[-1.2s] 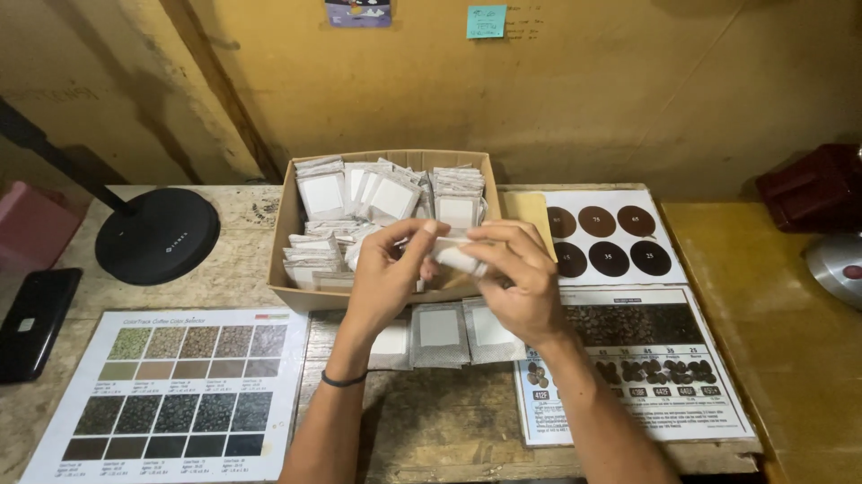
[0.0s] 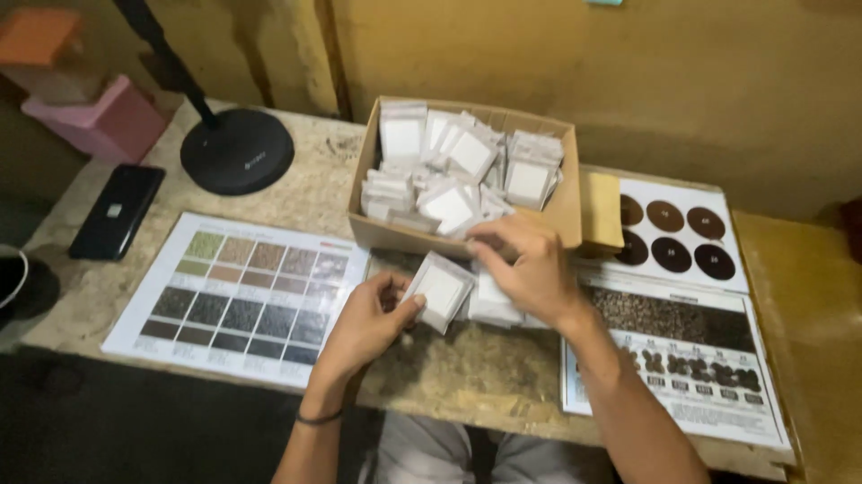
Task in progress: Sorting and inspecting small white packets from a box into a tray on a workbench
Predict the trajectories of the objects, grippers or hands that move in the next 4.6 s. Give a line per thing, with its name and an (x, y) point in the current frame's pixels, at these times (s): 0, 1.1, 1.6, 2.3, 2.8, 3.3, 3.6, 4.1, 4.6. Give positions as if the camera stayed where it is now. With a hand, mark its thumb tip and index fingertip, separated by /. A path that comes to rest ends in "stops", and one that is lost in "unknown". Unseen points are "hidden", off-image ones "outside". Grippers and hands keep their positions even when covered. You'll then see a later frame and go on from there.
small white packet: (528, 183) (528, 183) (524, 178) (525, 182) (556, 185) (540, 199) (536, 206) (538, 206) (549, 206)
left hand: (422, 301)/(416, 296) (461, 295)/(448, 293) (498, 181)/(496, 166) (507, 187)/(502, 170) (557, 188)/(543, 204) (543, 186)/(547, 178) (552, 190)/(558, 183) (560, 200)/(560, 184) (554, 197)/(549, 181)
right hand: (468, 246)/(462, 238) (487, 250)/(480, 244) (538, 171)/(535, 157) (529, 161)/(531, 158) (594, 161)/(593, 155) (542, 211)/(550, 196) (524, 218)/(532, 206) (521, 227)/(532, 217) (538, 222)/(553, 207)

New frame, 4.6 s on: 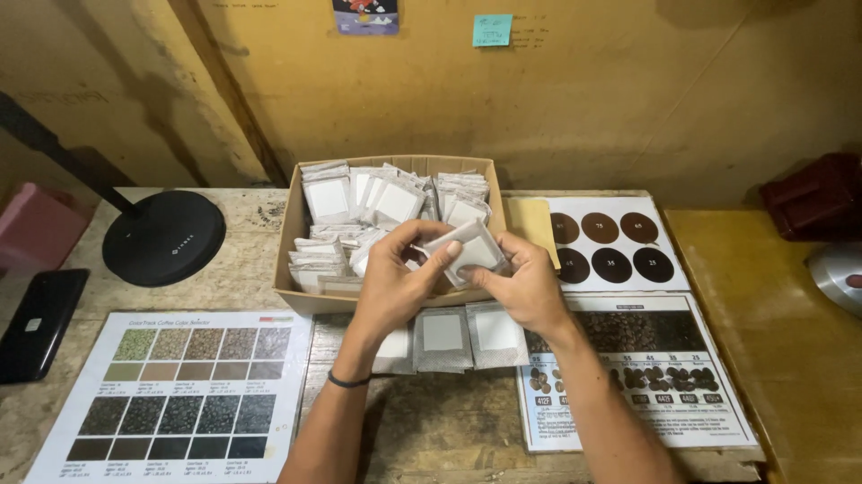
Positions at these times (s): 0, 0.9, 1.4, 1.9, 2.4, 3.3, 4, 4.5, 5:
small white packet: (467, 253) (459, 258) (379, 349) (374, 346) (376, 349) (392, 339) stops
small white packet: (466, 212) (466, 212) (466, 212) (466, 212) (466, 212) (464, 215) (457, 230) (462, 247) (467, 252)
left hand: (462, 250)/(455, 234) (449, 273)/(435, 260) (375, 358)/(369, 344) (363, 350)/(348, 338) (373, 353)/(369, 342) (452, 244)/(448, 237) (461, 241)/(444, 208) (453, 227)/(463, 229) (458, 229)/(459, 225)
right hand: (455, 274)/(468, 256) (471, 249)/(471, 250) (383, 325)/(374, 305) (398, 350)/(393, 345) (393, 364)/(396, 353) (471, 218)/(479, 191) (478, 226)/(482, 212) (465, 266)/(470, 226) (457, 270)/(466, 245)

